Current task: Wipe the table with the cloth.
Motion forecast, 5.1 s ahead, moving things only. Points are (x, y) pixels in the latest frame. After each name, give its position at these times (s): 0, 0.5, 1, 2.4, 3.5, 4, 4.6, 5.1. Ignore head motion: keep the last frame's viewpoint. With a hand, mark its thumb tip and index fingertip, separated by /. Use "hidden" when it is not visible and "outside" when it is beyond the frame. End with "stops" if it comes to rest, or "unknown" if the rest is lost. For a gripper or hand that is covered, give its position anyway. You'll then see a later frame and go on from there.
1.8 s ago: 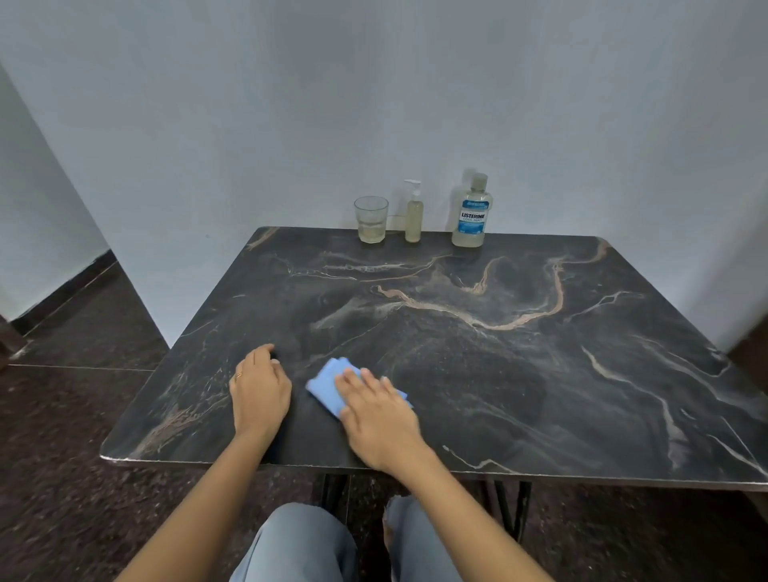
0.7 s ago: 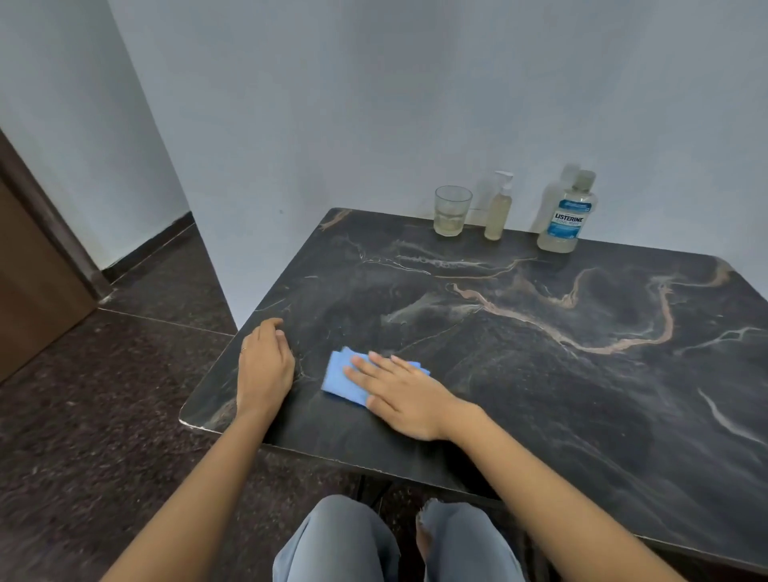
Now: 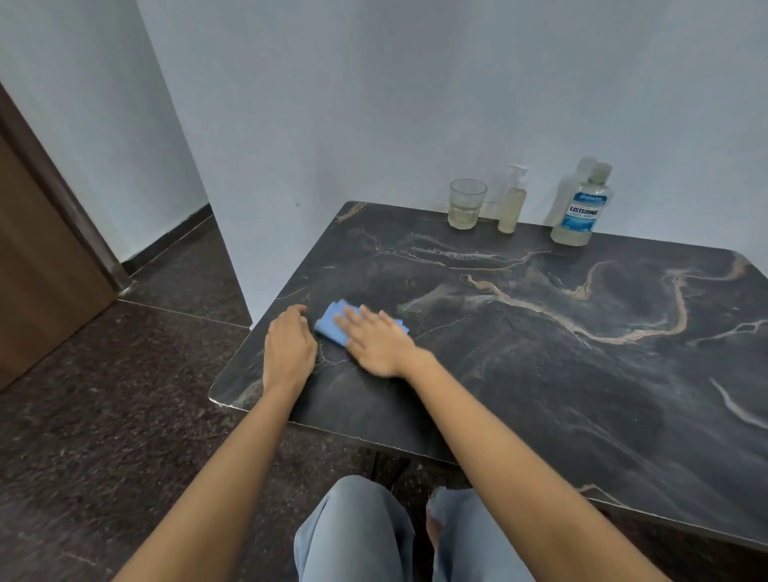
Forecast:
folded blue cloth: (354, 326) (522, 300) (375, 359) (337, 298) (381, 385) (341, 327) (463, 403) (408, 389)
left hand: (298, 320)/(304, 311) (307, 318)/(307, 311) (300, 312)/(305, 312) (304, 311)/(310, 316) (293, 324)/(300, 333) (280, 336)/(282, 336) (281, 337)/(285, 340) (313, 350)/(303, 342)
right hand: (352, 337)/(343, 313) (514, 304)/(514, 284) (370, 373)/(360, 339) (335, 305)/(327, 285) (366, 398)/(361, 361) (334, 342)/(326, 316) (469, 414)/(448, 381) (401, 413)/(395, 373)

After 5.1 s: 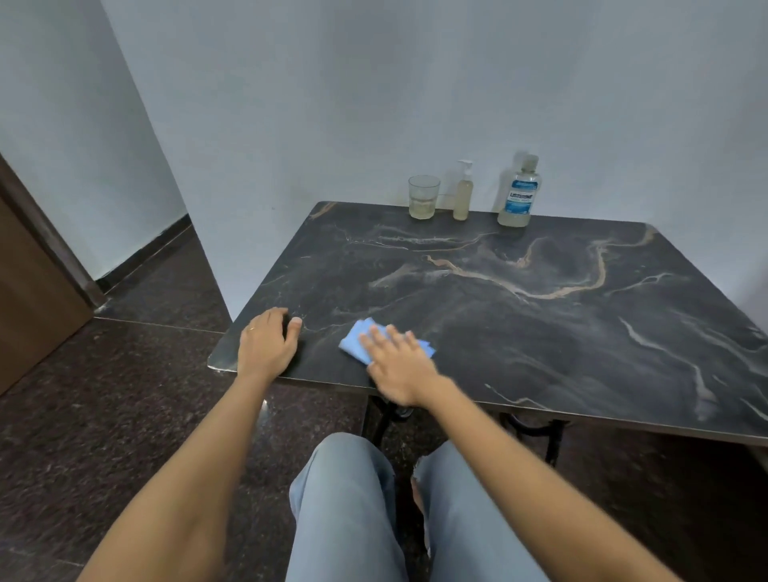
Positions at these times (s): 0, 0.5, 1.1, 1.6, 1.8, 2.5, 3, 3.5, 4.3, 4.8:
folded blue cloth: (379, 344) (555, 386) (518, 392) (558, 311) (479, 326) (503, 271) (492, 303) (435, 245) (330, 355) (379, 353)
left hand: (297, 320)/(288, 317) (370, 320)/(359, 313) (415, 331)/(399, 317) (413, 330)/(400, 318) (410, 329)/(398, 317) (397, 293)/(391, 288) (379, 283)/(377, 284) (322, 267)/(327, 282) (274, 290)/(284, 303) (303, 278)/(310, 297)
right hand: (375, 363)/(368, 334) (554, 393)/(541, 361) (520, 403)/(505, 369) (541, 316)/(540, 295) (476, 344)/(469, 317) (495, 272)/(497, 258) (498, 304)/(492, 283) (426, 249)/(429, 236) (331, 394)/(309, 345) (388, 332)/(374, 335)

